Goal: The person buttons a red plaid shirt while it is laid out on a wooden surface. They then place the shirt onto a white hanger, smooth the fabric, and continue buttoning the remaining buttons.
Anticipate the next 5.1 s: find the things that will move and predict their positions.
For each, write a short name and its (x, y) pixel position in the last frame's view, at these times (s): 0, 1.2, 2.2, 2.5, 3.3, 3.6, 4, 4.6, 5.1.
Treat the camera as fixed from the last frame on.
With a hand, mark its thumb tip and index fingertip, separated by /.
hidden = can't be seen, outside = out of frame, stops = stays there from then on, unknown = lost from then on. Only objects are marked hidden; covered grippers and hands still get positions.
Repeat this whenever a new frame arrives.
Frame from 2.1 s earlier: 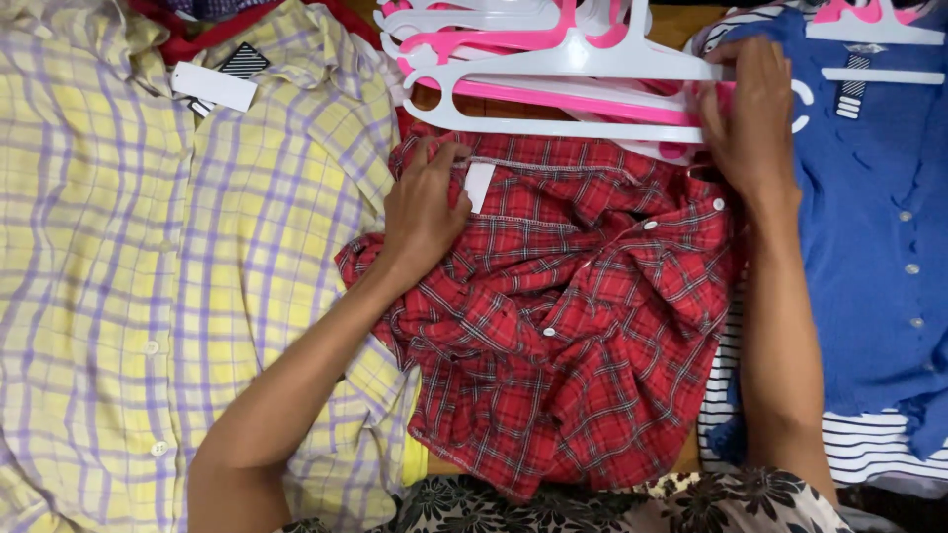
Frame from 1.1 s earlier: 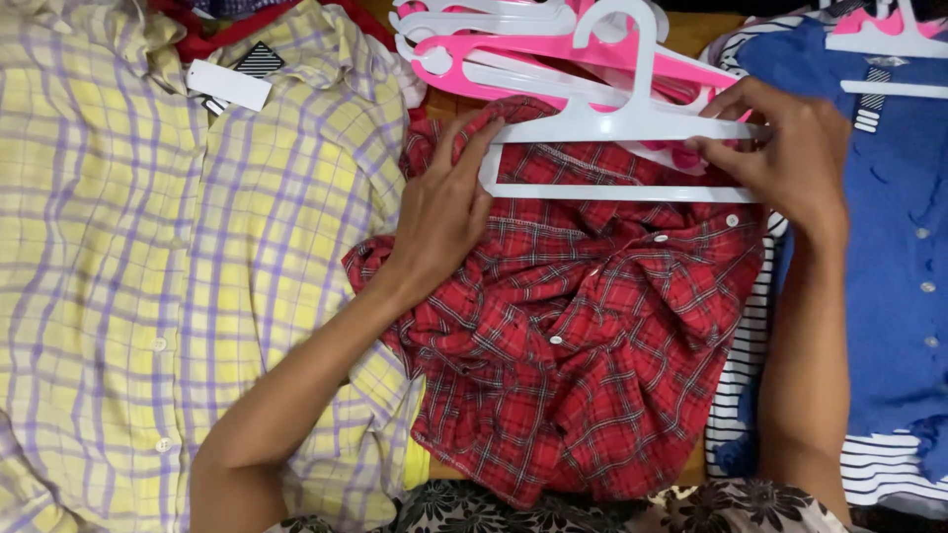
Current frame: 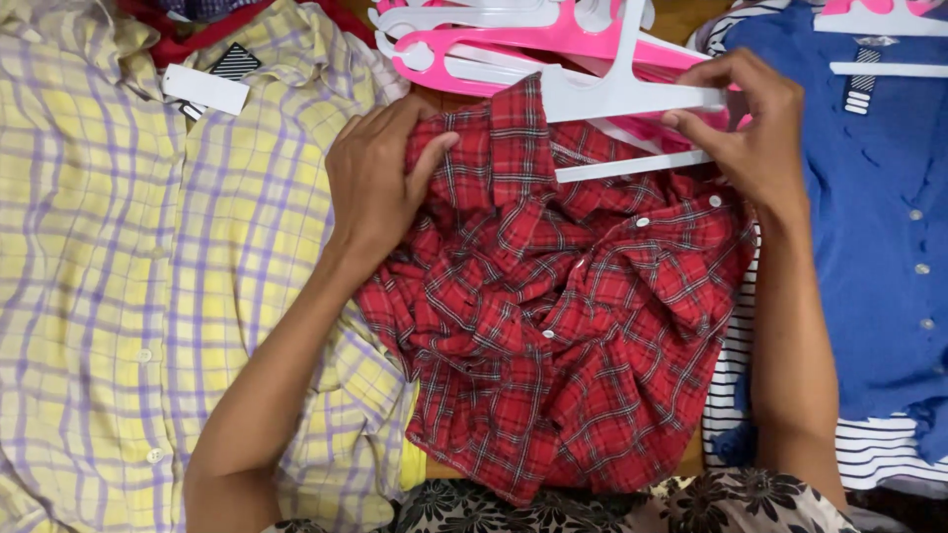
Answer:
red plaid shirt: (551, 299) (554, 295) (568, 272) (565, 265) (561, 270) (568, 261) (567, 262) (571, 260) (572, 252)
white plastic hanger: (615, 98) (631, 79) (578, 83) (550, 37) (594, 72) (597, 62) (621, 82) (688, 71) (636, 62)
left hand: (458, 131)/(432, 129) (442, 117)/(415, 130) (421, 102)/(387, 101) (399, 83)/(359, 94) (411, 93)/(371, 89) (408, 84)/(375, 90) (441, 106)/(415, 104) (338, 111)/(341, 101) (423, 118)/(418, 96)
right hand: (665, 110)/(686, 84) (716, 117)/(747, 129) (893, 70)/(851, 52) (719, 198)/(676, 205) (804, 71)/(761, 42) (835, 41)/(830, 50) (705, 80)/(709, 52) (792, 83)/(788, 94) (754, 64)/(770, 48)

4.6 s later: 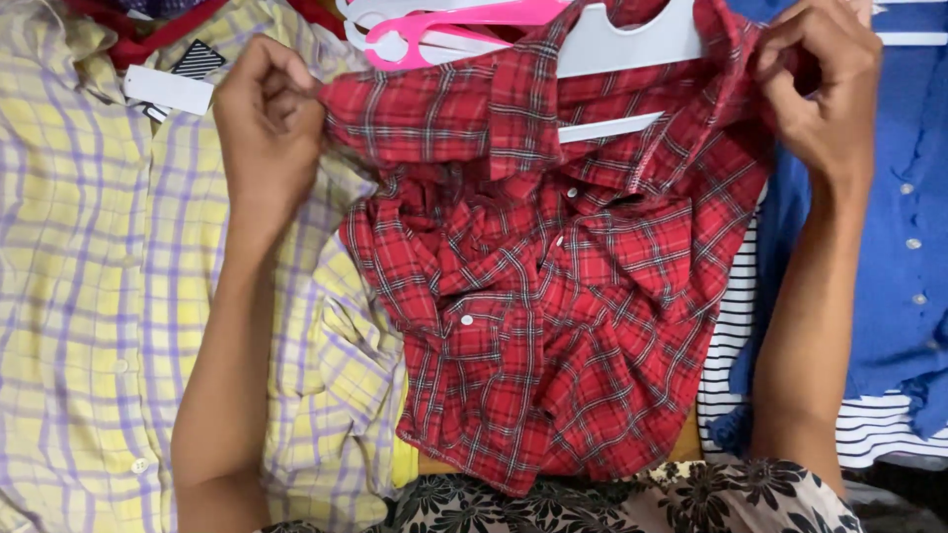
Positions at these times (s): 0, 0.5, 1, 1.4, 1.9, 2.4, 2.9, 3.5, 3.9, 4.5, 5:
white plastic hanger: (644, 49) (593, 40) (576, 53) outside stops
left hand: (301, 108)/(301, 97) (391, 111)/(382, 89) (517, 245)/(486, 212) (468, 256)/(510, 219) (508, 265)/(483, 244) (526, 266)/(513, 263) (516, 263)/(526, 249) (519, 266)/(508, 238) (532, 291)/(521, 250) (544, 291)/(529, 234) (533, 238)/(547, 219)
right hand: (772, 59)/(768, 69) (731, 40)/(747, 22) (698, 59)/(704, 15) (592, 130)/(612, 111) (597, 151)/(593, 120) (593, 111)/(580, 68) (586, 221)/(585, 183) (568, 206)/(567, 197) (560, 245)/(566, 223) (560, 224)/(556, 199) (548, 214)/(549, 188)

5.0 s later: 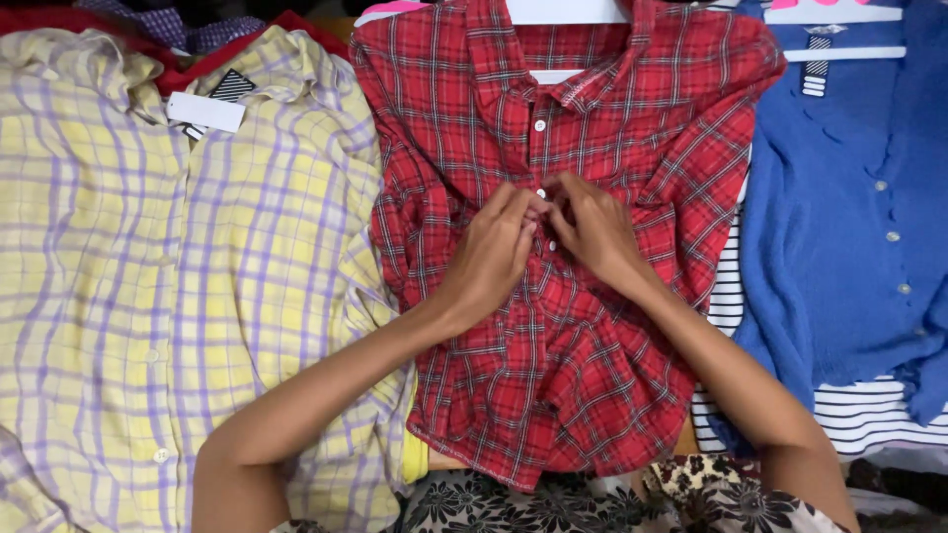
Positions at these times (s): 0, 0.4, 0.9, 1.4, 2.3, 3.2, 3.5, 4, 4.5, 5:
left hand: (533, 227)/(546, 210) (540, 216)/(518, 201) (522, 209)/(512, 205) (537, 189)/(533, 187) (542, 203)/(547, 187) (538, 204)/(535, 187) (536, 202)/(534, 183) (538, 196)/(536, 180) (543, 242)/(526, 212) (520, 233)/(516, 218)
right hand: (548, 212)/(548, 188) (545, 208)/(548, 197) (546, 202)/(545, 196) (552, 189)/(548, 175) (555, 190)/(549, 185) (550, 205)/(547, 194) (552, 204)/(551, 193) (551, 199)/(548, 199) (573, 191)/(548, 140) (594, 202)/(594, 195)

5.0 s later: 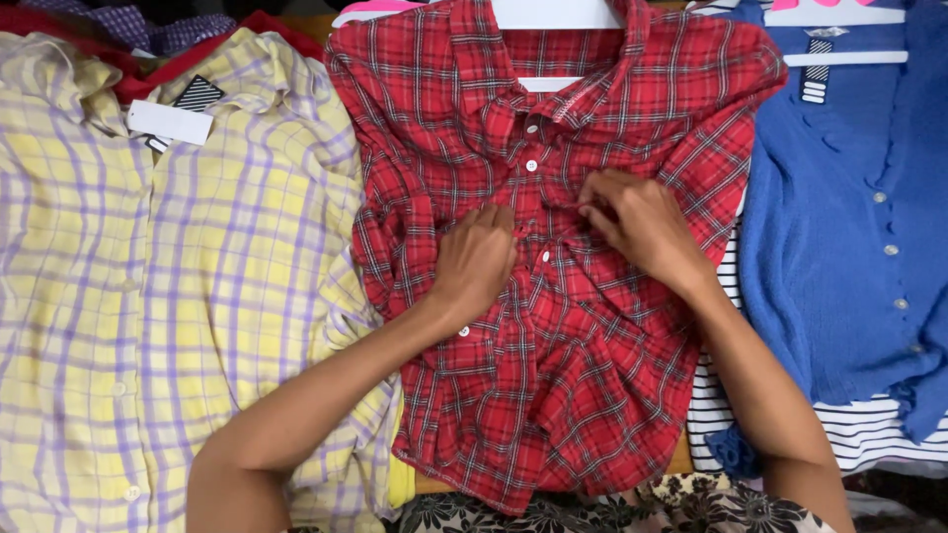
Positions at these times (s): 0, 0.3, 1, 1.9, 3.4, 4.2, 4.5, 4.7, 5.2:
left hand: (509, 251)/(504, 235) (514, 209)/(509, 193) (530, 245)/(519, 237) (528, 228)/(529, 216) (529, 227)/(529, 207) (539, 239)/(545, 210) (537, 239)/(536, 219) (541, 238)/(539, 217) (522, 206)/(517, 198)
right hand: (585, 221)/(585, 213) (591, 190)/(587, 180) (549, 230)/(547, 211) (548, 224)/(546, 231) (548, 228)/(546, 230) (548, 229)/(544, 228) (550, 232)/(548, 231) (548, 232)/(554, 230) (544, 239)/(563, 222)

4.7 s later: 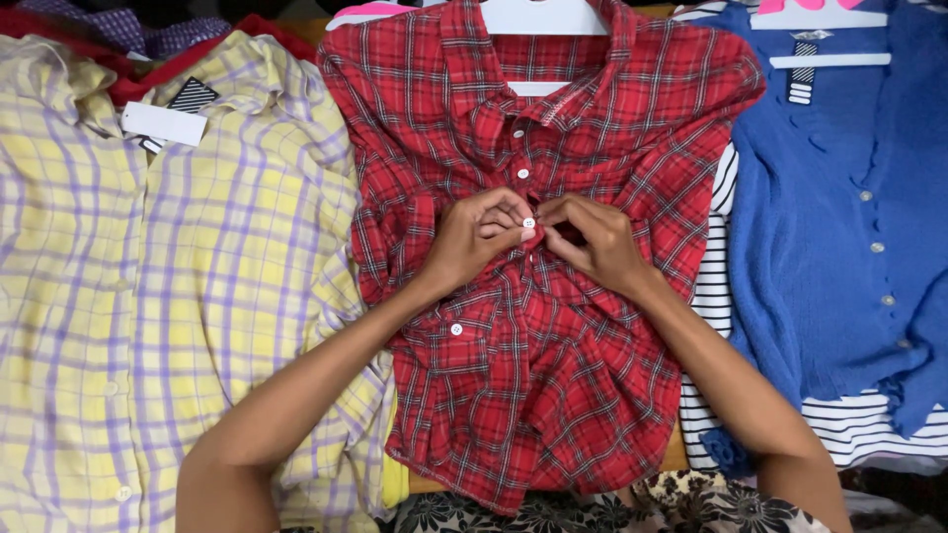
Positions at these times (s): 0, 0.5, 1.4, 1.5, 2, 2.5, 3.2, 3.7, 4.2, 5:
red plaid shirt: (530, 258) (529, 255) (527, 260) (530, 261) (528, 265) (528, 274) (525, 267) (525, 276) (523, 276) (524, 265)
left hand: (532, 235)/(531, 214) (513, 204)/(508, 196) (504, 306)/(525, 298) (497, 301)/(519, 304) (491, 329)/(498, 337) (509, 335)/(503, 340) (502, 333)/(492, 323) (522, 301)/(506, 295) (504, 304)/(501, 293) (509, 301)/(511, 284)
right hand: (539, 230)/(545, 228) (535, 236)/(554, 220) (629, 280)/(613, 273) (626, 312)/(604, 306) (550, 307)/(535, 293) (588, 363)/(589, 368) (554, 327)/(542, 316) (544, 305)/(533, 293) (510, 306)/(509, 287) (528, 295)/(524, 278)

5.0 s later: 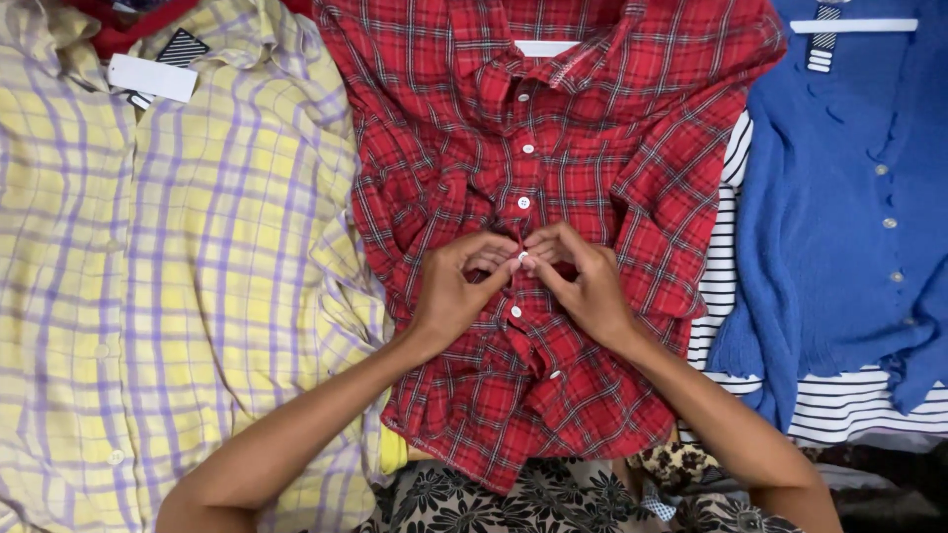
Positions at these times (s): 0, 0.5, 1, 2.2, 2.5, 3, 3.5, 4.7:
left hand: (514, 266)/(517, 249) (518, 270)/(527, 256) (517, 272)/(531, 257) (516, 300)/(543, 276) (516, 306)/(542, 281) (529, 277)/(504, 247) (524, 284)/(509, 256) (517, 266)/(515, 256)
right hand: (533, 262)/(530, 244) (537, 259)/(531, 248) (530, 265)/(534, 242) (586, 183)/(584, 178) (584, 193)/(599, 175) (535, 252)/(542, 209) (523, 275)/(519, 258) (524, 273)/(533, 261)

